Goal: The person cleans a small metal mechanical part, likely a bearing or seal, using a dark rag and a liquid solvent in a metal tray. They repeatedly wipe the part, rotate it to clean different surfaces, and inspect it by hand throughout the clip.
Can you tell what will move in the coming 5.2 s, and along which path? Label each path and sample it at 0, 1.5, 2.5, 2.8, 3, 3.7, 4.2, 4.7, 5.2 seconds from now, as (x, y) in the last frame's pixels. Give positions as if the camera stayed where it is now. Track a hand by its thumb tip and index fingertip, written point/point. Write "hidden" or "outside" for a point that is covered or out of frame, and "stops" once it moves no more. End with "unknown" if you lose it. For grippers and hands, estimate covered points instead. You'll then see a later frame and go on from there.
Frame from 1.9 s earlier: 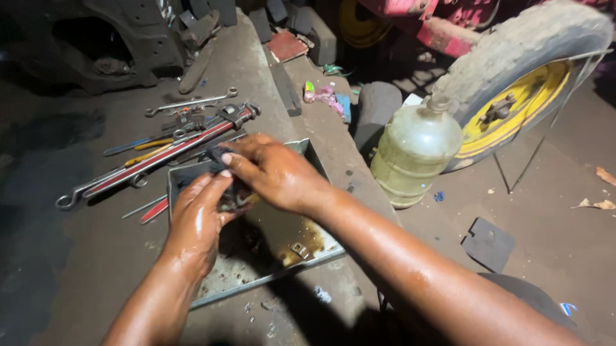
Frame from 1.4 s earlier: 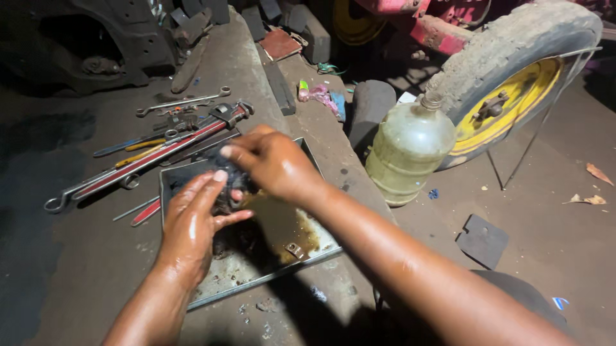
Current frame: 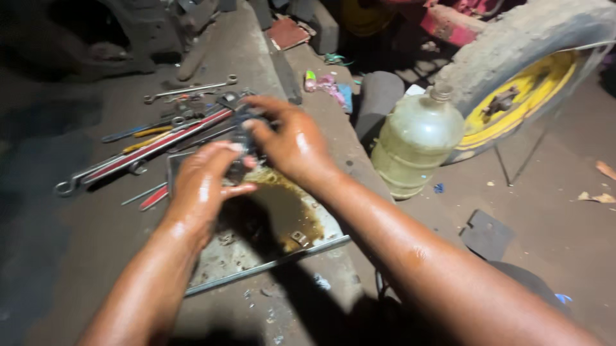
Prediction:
steel roller bearing: (241, 157) (252, 162) (234, 159) (236, 158) (229, 163) (224, 159) (232, 146) (235, 147) (251, 158)
dark wiping rag: (250, 125) (262, 148) (258, 171) (264, 171) (242, 136) (261, 167) (278, 172) (288, 169) (281, 134)
left hand: (232, 150)/(244, 150) (235, 148)/(250, 150) (183, 122)/(248, 146) (187, 120)/(248, 150) (182, 123)/(248, 149) (178, 116)/(231, 144) (214, 135)/(224, 143) (207, 146)/(217, 148) (225, 156)/(235, 160)
right hand: (245, 120)/(241, 96) (255, 112)/(248, 123) (227, 140)/(253, 147) (227, 130)/(254, 147) (221, 160)/(243, 121) (238, 190)/(237, 102) (253, 135)/(249, 144) (263, 133)/(257, 145) (274, 108)/(280, 105)

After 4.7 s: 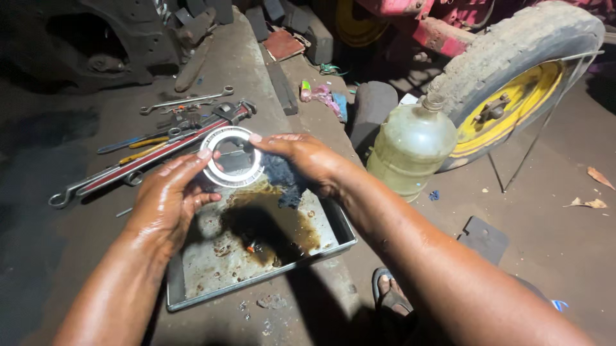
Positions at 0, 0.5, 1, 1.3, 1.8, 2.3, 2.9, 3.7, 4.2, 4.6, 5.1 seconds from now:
steel roller bearing: (232, 157) (247, 167) (254, 175) (247, 173) (243, 165) (249, 181) (255, 185) (238, 126) (255, 147) (242, 158) (241, 165)
dark wiping rag: (284, 178) (277, 144) (254, 142) (251, 148) (268, 159) (271, 173) (273, 172) (257, 112) (278, 106) (251, 131) (286, 116)
left hand: (204, 156)/(214, 157) (222, 165)/(232, 169) (231, 166)/(242, 168) (222, 168)/(234, 169) (218, 163)/(233, 163) (235, 180)/(245, 183) (238, 191)/(252, 184) (196, 117)/(246, 109) (221, 116)/(260, 118) (218, 125)/(252, 131) (229, 130)/(251, 144)
right hand: (259, 143)/(253, 154) (270, 118)/(275, 116) (245, 149)/(246, 138) (244, 152)/(243, 142) (258, 142)/(263, 144) (260, 164)/(263, 161) (262, 177)/(264, 163) (256, 108)/(252, 100) (277, 102)/(282, 100) (242, 155)/(239, 118) (276, 106)/(285, 106)

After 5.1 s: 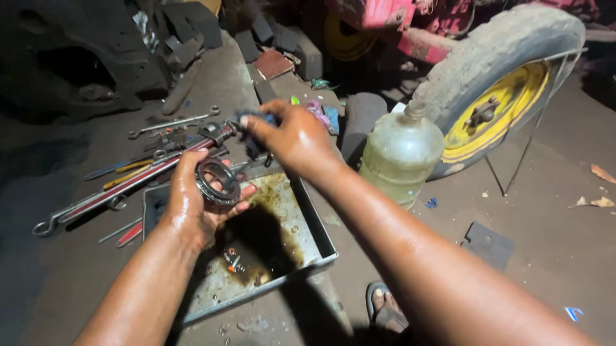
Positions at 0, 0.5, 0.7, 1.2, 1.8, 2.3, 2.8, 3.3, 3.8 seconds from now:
steel roller bearing: (218, 183) (226, 179) (228, 180) (223, 175) (223, 177) (228, 183) (227, 193) (219, 188) (223, 188)
dark wiping rag: (257, 133) (230, 165) (224, 162) (234, 162) (226, 157) (234, 184) (236, 197) (234, 181) (238, 180)
left hand: (202, 149)/(228, 161) (202, 141)/(230, 160) (202, 144)/(234, 159) (202, 148)/(231, 158) (205, 142)/(228, 154) (208, 152)/(230, 170) (207, 159)/(231, 177) (199, 152)/(227, 170) (202, 156)/(235, 173)
right hand: (245, 123)/(256, 123) (227, 161)/(221, 143) (218, 159)/(226, 153) (231, 153)/(234, 151) (217, 147)/(234, 126) (223, 156)/(231, 156) (223, 168)/(229, 167) (230, 170)/(220, 156) (227, 159)/(225, 151)

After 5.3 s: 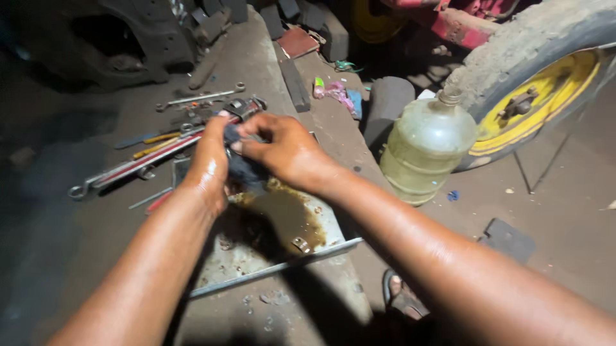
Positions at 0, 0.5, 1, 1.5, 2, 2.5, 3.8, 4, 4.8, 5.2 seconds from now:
steel roller bearing: (241, 168) (250, 154) (250, 153) (248, 158) (254, 156) (256, 154) (247, 148) (239, 144) (220, 136) (220, 140)
dark wiping rag: (244, 160) (253, 128) (251, 131) (252, 152) (258, 148) (253, 140) (246, 119) (251, 122) (246, 126) (221, 113)
left hand: (224, 112)/(247, 132) (233, 112)/(263, 131) (230, 105)/(253, 127) (229, 115)/(255, 130) (231, 114)/(258, 132) (226, 108)/(261, 131) (225, 108)/(256, 129) (212, 105)/(251, 133) (192, 101)/(231, 121) (194, 112)/(231, 125)
right hand: (243, 149)/(244, 139) (256, 115)/(258, 106) (249, 135)/(256, 123) (246, 138)/(254, 141) (249, 143)/(254, 140) (246, 135)/(250, 131) (247, 126)/(253, 100) (258, 126)/(263, 114) (257, 139)/(256, 119) (219, 133)/(227, 123)

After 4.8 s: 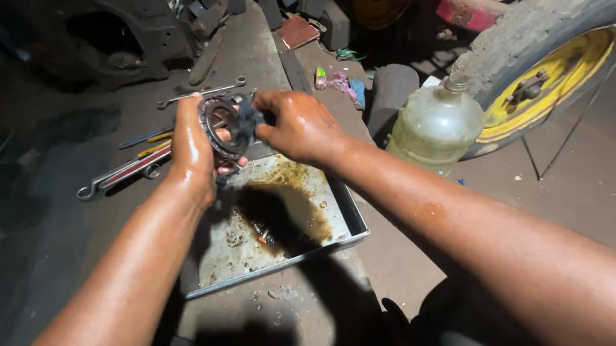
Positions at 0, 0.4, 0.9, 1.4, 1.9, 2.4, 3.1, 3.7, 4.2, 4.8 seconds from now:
steel roller bearing: (223, 128) (224, 132) (212, 142) (228, 190) (254, 167) (232, 141) (222, 117) (321, 87) (317, 120) (243, 100)
dark wiping rag: (249, 117) (224, 102) (263, 89) (286, 60) (238, 131) (246, 119) (189, 132) (215, 208) (260, 282) (270, 283)
left hand: (194, 93)/(234, 112) (196, 104)/(234, 117) (192, 107)/(219, 129) (226, 173)/(231, 182) (209, 142)/(256, 145) (168, 94)/(235, 118) (182, 101)/(207, 102) (223, 216)/(216, 222) (269, 278)/(257, 271) (262, 277)/(259, 272)
right hand: (261, 130)/(259, 109) (222, 124)/(230, 114) (261, 96)/(267, 80) (284, 47)/(288, 61) (242, 142)/(239, 128) (248, 97)/(258, 103) (232, 161)/(222, 66) (296, 100)/(330, 61) (307, 140)/(328, 97) (226, 127)/(252, 74)

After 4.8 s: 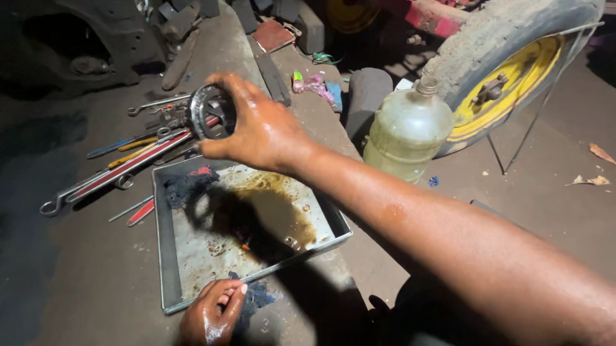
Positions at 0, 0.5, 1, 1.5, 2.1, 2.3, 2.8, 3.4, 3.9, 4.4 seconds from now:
steel roller bearing: (213, 113) (207, 100) (163, 86) (182, 108) (209, 130) (210, 131) (214, 135) (209, 127) (216, 128) (215, 125)
dark wiping rag: (250, 298) (246, 310) stops
left hand: (242, 292)/(239, 287) (187, 146)/(200, 132) (111, 80)/(167, 86) (152, 88)/(184, 101) (147, 99)/(215, 130) (112, 94)/(209, 129) (113, 86)/(218, 127) (103, 82)/(211, 125) (110, 85)/(215, 130) (108, 81)/(215, 126)
right hand: (195, 142)/(222, 86) (186, 142)/(214, 75) (152, 144)/(168, 42) (174, 151)/(181, 63) (197, 155)/(212, 93) (213, 174)/(197, 87) (205, 163)/(213, 95) (203, 146)/(220, 86) (208, 169)/(206, 93) (199, 154)/(209, 89)

